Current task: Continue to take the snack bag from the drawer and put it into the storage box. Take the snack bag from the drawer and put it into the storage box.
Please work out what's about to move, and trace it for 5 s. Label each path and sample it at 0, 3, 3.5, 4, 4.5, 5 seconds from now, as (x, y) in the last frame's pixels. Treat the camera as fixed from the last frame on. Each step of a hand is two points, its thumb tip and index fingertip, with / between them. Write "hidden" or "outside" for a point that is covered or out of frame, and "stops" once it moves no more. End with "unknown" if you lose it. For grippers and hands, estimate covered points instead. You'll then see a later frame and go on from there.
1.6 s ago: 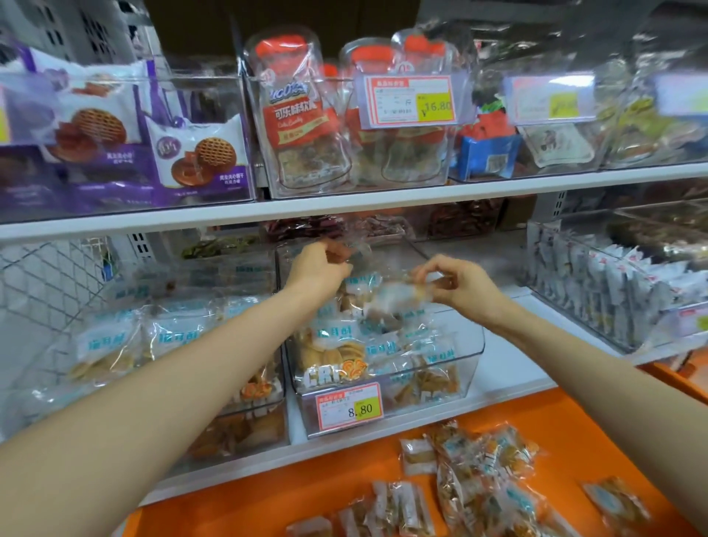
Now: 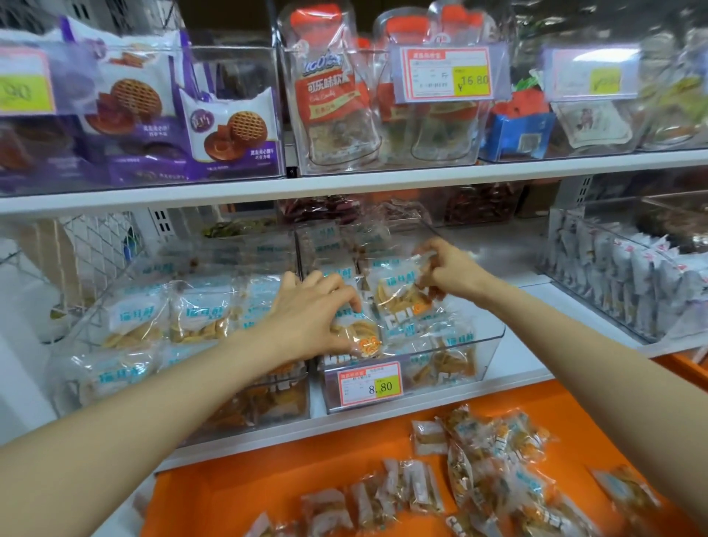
clear snack bag with teal lettering: (326, 512) (315, 510) (316, 519) (362, 499) (362, 249) (346, 246)
clear snack bag with teal lettering: (393, 487) hidden hidden (422, 467) (462, 382) (436, 320)
clear snack bag with teal lettering: (421, 487) hidden hidden (446, 508) (487, 419) (441, 376)
clear snack bag with white back: (368, 504) outside outside (373, 522) (378, 515) (378, 515)
left hand: (369, 347)/(365, 300) outside/(313, 524) outside/(314, 534) outside/(343, 507) (341, 284)/(343, 252) (342, 256)/(343, 226)

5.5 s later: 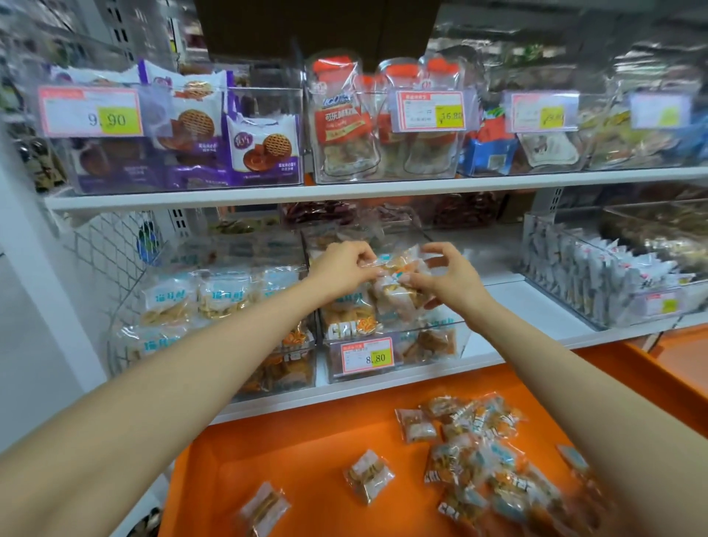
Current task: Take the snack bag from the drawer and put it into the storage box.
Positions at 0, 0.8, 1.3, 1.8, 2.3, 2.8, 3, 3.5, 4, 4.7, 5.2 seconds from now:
clear snack bag with teal lettering: hidden hidden hidden hidden hidden hidden hidden hidden (344, 262) (424, 241) (450, 236)
clear snack bag with teal lettering: (400, 275) (394, 268) (413, 257) (425, 255) (420, 262) (396, 282) (397, 287) (399, 296) (389, 273) (389, 273) hidden
clear snack bag with teal lettering: (398, 299) (439, 300) (450, 305) (450, 305) (450, 305) (450, 305) (450, 305) (457, 299) (409, 302) stops
left hand: (383, 271)/(375, 263) (381, 253)/(373, 250) (388, 265)/(386, 258) (396, 253)/(400, 244) (402, 274)/(405, 255) (351, 260)/(353, 247) (379, 277)/(378, 251) (401, 296)/(399, 263) (350, 272)/(343, 238) (389, 238)/(396, 232) (416, 225)/(408, 244)
right hand: (399, 276)/(417, 250) (420, 310)/(436, 297) (454, 259)/(442, 243) (439, 253)/(444, 245) (445, 257)/(448, 262) (416, 266)/(414, 263) (422, 263)/(424, 230) (466, 292)/(469, 278) (419, 299)/(408, 280) (454, 222)/(441, 224) (461, 249)/(470, 225)

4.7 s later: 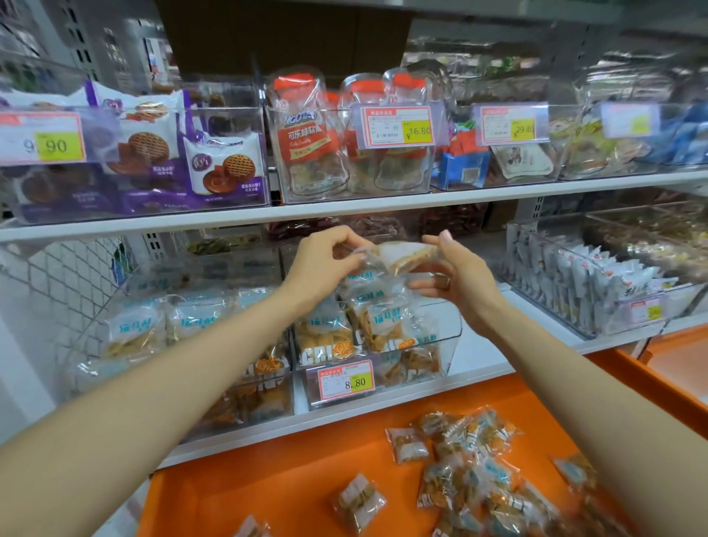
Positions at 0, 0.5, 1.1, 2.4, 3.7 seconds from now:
clear snack bag with teal lettering: (400, 258) (427, 252) (423, 271) (370, 239) (387, 256)
left hand: (364, 257)/(370, 250) (390, 243)/(385, 262) (388, 278)/(394, 239) (348, 250)/(345, 233) (328, 261)/(330, 260)
right hand: (430, 237)/(418, 239) (438, 266)/(446, 241) (436, 278)/(435, 264) (389, 232)/(395, 219) (383, 256)/(388, 254)

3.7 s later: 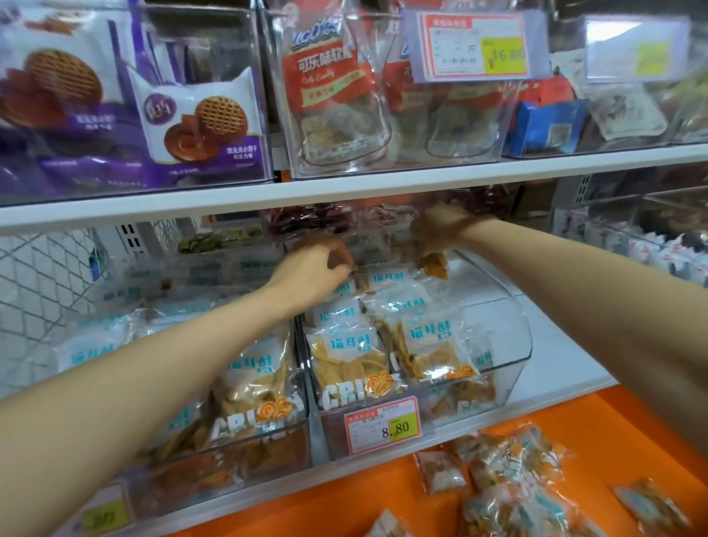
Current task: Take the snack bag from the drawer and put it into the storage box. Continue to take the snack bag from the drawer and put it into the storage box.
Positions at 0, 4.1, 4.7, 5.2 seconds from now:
clear snack bag with white back: (387, 526) outside (311, 270) (272, 280)
clear snack bag with teal lettering: hidden (493, 495) (411, 253) (327, 277)
clear snack bag with teal lettering: hidden outside (419, 294) (330, 301)
left hand: (349, 260)/(351, 257) outside (278, 272)/(276, 268) (257, 292)/(266, 265)
right hand: (414, 250)/(420, 248) (563, 536)/outside (471, 273)/(453, 258) (354, 304)/(357, 298)

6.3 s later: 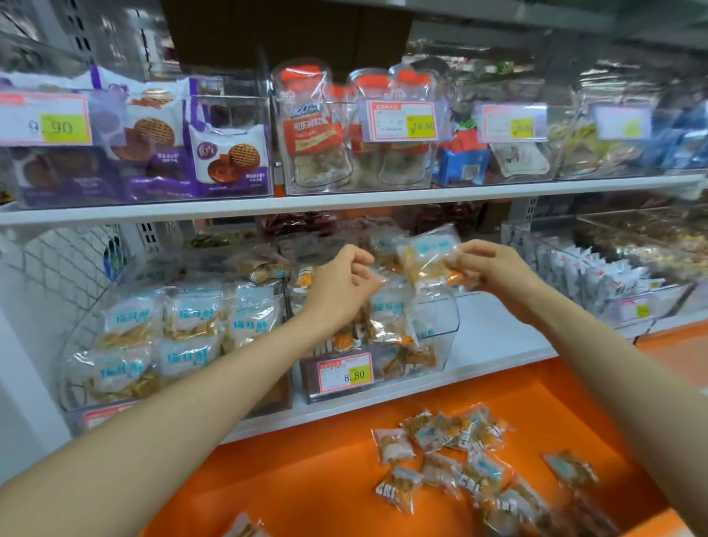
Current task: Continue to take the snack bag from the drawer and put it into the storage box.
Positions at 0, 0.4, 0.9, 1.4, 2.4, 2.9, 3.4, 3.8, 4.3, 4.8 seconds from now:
clear snack bag with teal lettering: (429, 260) (397, 251) (386, 254) stops
clear snack bag with teal lettering: (309, 278) (309, 278) (309, 278) (309, 278) (387, 254) (463, 247) (455, 264) (443, 284) (425, 322) (425, 323)
left hand: (379, 277)/(375, 263) (399, 323)/(396, 276) (395, 312)/(392, 279) (390, 323)/(394, 281) (390, 276)/(373, 228) (419, 331)/(431, 327) (413, 335)/(423, 336) (414, 342)/(423, 323) (399, 333)/(406, 300) (404, 319)/(405, 309)
right hand: (443, 264)/(446, 261) (406, 256)/(421, 252) (389, 275)/(404, 261) (390, 260)/(399, 229) (383, 259)/(389, 266) (467, 248)/(472, 238) (456, 264)/(459, 255) (447, 287)/(438, 270) (423, 320)/(405, 300) (430, 316)/(418, 301)

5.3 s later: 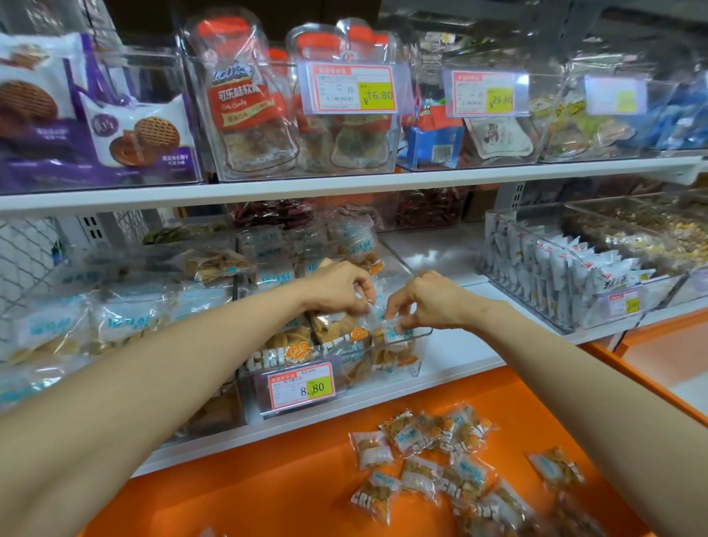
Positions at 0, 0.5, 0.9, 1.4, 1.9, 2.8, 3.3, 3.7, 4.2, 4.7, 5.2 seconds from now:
clear snack bag with white back: (214, 265) (214, 265) (214, 265) (214, 265) (214, 265) (214, 265) (214, 265) (214, 265) (236, 249) (255, 245) (235, 251)
clear snack bag with teal lettering: (394, 338) (397, 340) (397, 342) (394, 347) (393, 356) (393, 356) (393, 356) (393, 356) hidden hidden hidden
left hand: (372, 308)/(375, 300) (388, 334)/(380, 318) (380, 319)/(380, 282) (341, 336)/(341, 292) (286, 331)/(285, 277) (287, 341)/(281, 282) (287, 322)/(282, 259) (277, 289)/(266, 277) (256, 290)/(261, 288) (257, 273)/(258, 253) (232, 246)/(231, 216)
right hand: (390, 322)/(381, 309) (399, 331)/(385, 302) (399, 331)/(381, 309) (389, 330)/(381, 312) (356, 310)/(360, 275) (329, 333)/(335, 286) (341, 338)/(332, 292) (314, 322)/(309, 279) (294, 339)/(274, 321) (296, 343)/(280, 317) (289, 339)/(281, 288)

